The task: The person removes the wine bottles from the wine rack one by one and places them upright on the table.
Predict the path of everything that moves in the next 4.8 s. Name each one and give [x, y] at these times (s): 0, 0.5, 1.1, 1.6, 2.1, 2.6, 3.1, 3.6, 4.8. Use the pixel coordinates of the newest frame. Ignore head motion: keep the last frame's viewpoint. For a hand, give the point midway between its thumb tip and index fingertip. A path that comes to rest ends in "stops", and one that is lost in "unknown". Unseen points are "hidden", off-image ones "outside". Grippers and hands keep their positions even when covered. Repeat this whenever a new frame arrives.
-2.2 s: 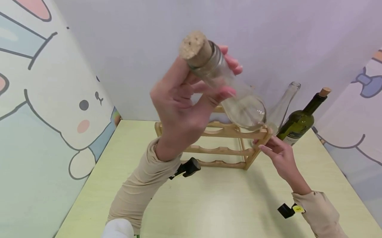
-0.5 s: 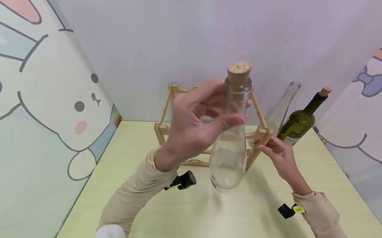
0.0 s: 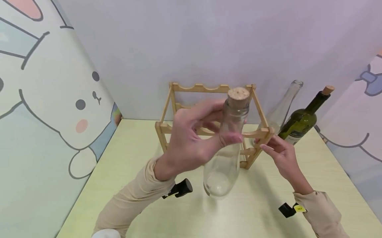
clear glass bottle with cork: [226, 152] [222, 166] [218, 174] [218, 178] stops
left hand: [241, 124] [236, 143] [232, 154] [231, 160] [231, 164] [227, 164] [198, 150] [173, 137] [159, 128]
right hand: [264, 141] [263, 141] [263, 141] [263, 141] [263, 140] [264, 141] [266, 142] [274, 145] [244, 164]

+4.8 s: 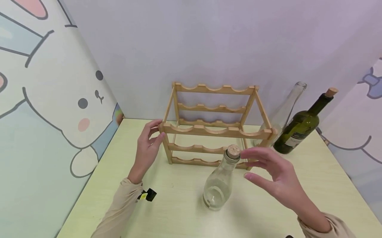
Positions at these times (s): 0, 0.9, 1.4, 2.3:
clear glass bottle with cork: [221, 180] [222, 179] [236, 173] [269, 171]
right hand: [249, 165] [222, 174] [238, 168] [276, 164]

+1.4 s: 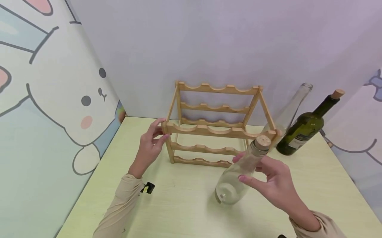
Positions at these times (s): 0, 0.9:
clear glass bottle with cork: [240, 174] [274, 173]
right hand: [242, 169] [281, 165]

